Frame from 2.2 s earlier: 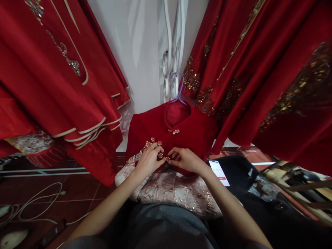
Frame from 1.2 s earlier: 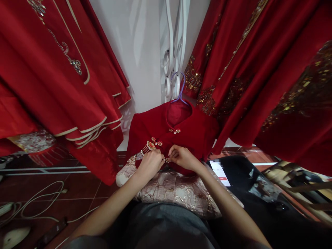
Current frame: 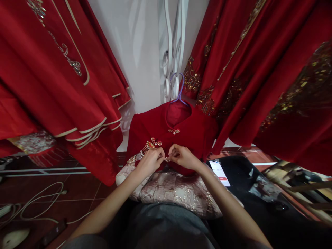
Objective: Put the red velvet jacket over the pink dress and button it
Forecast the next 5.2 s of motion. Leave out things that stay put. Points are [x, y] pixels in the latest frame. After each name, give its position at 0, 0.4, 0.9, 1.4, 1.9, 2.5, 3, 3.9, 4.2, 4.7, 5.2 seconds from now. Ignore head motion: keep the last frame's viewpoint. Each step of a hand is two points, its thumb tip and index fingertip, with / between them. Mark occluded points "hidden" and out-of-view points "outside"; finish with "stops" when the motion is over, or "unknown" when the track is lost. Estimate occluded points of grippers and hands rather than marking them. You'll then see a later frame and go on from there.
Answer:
red velvet jacket: [171, 137] [171, 139] [171, 138] [171, 139] [174, 140] [172, 143] [174, 117] [186, 141] stops
pink brocade dress: [171, 189] [171, 189] [171, 189] [171, 189] [171, 189] [171, 189] [171, 189] [174, 172] [174, 173] [178, 179] [178, 180]
left hand: [164, 159]/[165, 158] [160, 147]/[159, 147] [155, 144]/[157, 143] [160, 139]/[160, 138] [175, 131]/[175, 129] [166, 124]/[173, 113] [138, 111]/[138, 106] [143, 120]/[144, 116] [133, 129]/[134, 134] [180, 144]/[178, 143] [176, 150]/[178, 150]
right hand: [171, 158]/[170, 155] [174, 160]/[174, 156] [175, 161]/[175, 156] [177, 165]/[177, 160] [182, 154]/[182, 153] [173, 128]/[174, 118] [199, 115]/[208, 115] [212, 121]/[211, 121] [220, 130]/[220, 133] [208, 130]/[208, 131] [230, 130]/[230, 131]

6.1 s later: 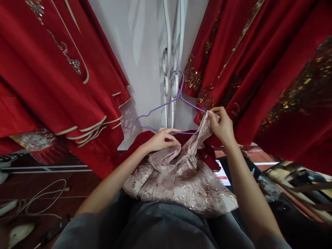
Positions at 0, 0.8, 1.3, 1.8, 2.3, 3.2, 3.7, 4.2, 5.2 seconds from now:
red velvet jacket: [184, 140] [184, 140] [184, 140] [129, 159] [133, 149] [167, 126] [174, 121] [175, 125] [173, 137]
pink brocade dress: [177, 177] [173, 173] [173, 173] [174, 172] [175, 172] [170, 186] stops
left hand: [179, 144]/[180, 146] [128, 129]/[126, 128] [143, 116]/[144, 113] [137, 144]/[139, 134] [138, 125]/[139, 129] [145, 101]/[154, 107] [128, 95]/[138, 96] [115, 105]/[120, 105] [173, 142]/[171, 133]
right hand: [210, 113]/[210, 113] [210, 114]/[210, 114] [209, 115]/[209, 115] [209, 115]/[210, 115] [209, 115]/[210, 115] [191, 124]/[193, 126] [214, 115]/[211, 106] [242, 120]/[239, 116] [182, 135]/[186, 131]

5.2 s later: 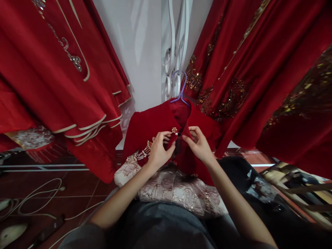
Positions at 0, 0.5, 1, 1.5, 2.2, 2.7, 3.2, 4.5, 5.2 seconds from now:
left hand: [174, 142]/[172, 133] [171, 142]/[172, 135] [169, 141]/[171, 132] [166, 138]/[171, 129] [169, 135]/[172, 131] [174, 134]/[173, 130] [173, 135]/[175, 130] [169, 132]/[174, 140] [168, 156]/[168, 151]
right hand: [183, 136]/[187, 131] [180, 138]/[184, 130] [179, 132]/[178, 128] [179, 132]/[179, 128] [179, 133]/[178, 130] [177, 131]/[176, 129] [179, 131]/[177, 128] [186, 138]/[184, 137] [170, 154]/[173, 148]

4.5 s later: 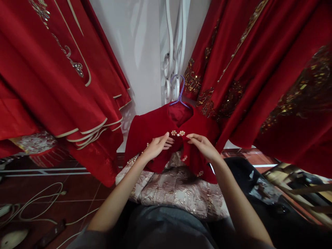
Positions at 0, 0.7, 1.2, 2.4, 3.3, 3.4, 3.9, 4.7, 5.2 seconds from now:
left hand: [170, 134]/[174, 142] [169, 158]/[169, 153] [152, 147]/[147, 139] [157, 147]/[155, 144] [151, 162]/[151, 157] [152, 166]/[153, 162] [158, 167]/[160, 166] [157, 165]/[157, 166] [156, 166]/[157, 160]
right hand: [187, 140]/[185, 139] [171, 156]/[174, 151] [166, 157]/[171, 152] [159, 144]/[157, 142] [170, 157]/[169, 158] [175, 161]/[173, 160] [172, 165]/[172, 162] [164, 162]/[164, 161] [167, 164]/[165, 158]

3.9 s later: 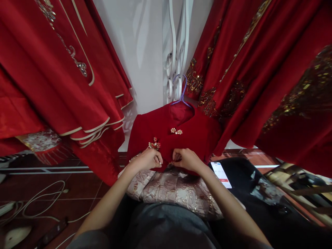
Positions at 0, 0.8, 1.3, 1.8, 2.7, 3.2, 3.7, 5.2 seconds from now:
left hand: [160, 166]/[162, 164] [159, 164]/[159, 165] [158, 165]/[158, 159] [163, 167]/[162, 163] [163, 159]/[163, 159] [157, 148]/[158, 143] [159, 145]/[160, 143] [174, 127]/[177, 125]
right hand: [174, 164]/[174, 161] [166, 160]/[165, 159] [168, 162]/[167, 157] [172, 168]/[170, 160] [168, 163]/[170, 160] [179, 168]/[179, 163] [182, 164]/[181, 159] [185, 127]/[181, 124]

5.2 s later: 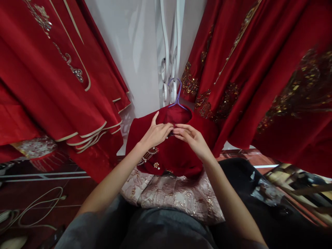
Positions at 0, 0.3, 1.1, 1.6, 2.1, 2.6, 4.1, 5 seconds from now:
red velvet jacket: [172, 145] [172, 146] [172, 146] [172, 144] [174, 121] [173, 129] [133, 167] [133, 167]
pink brocade dress: [171, 194] [171, 194] [171, 194] [171, 194] [171, 194] [171, 194] [172, 178] [176, 180]
left hand: [171, 130]/[174, 128] [164, 133]/[168, 131] [159, 146]/[162, 145] [159, 127]/[149, 109] [137, 114]/[137, 111] [139, 115]/[144, 118] [136, 140]/[137, 144] [176, 146]/[174, 148]
right hand: [180, 130]/[177, 127] [172, 129]/[175, 120] [186, 135]/[184, 128] [177, 131]/[185, 124] [206, 116]/[219, 106] [196, 126]/[200, 120] [215, 140]/[213, 139] [207, 154]/[213, 139]

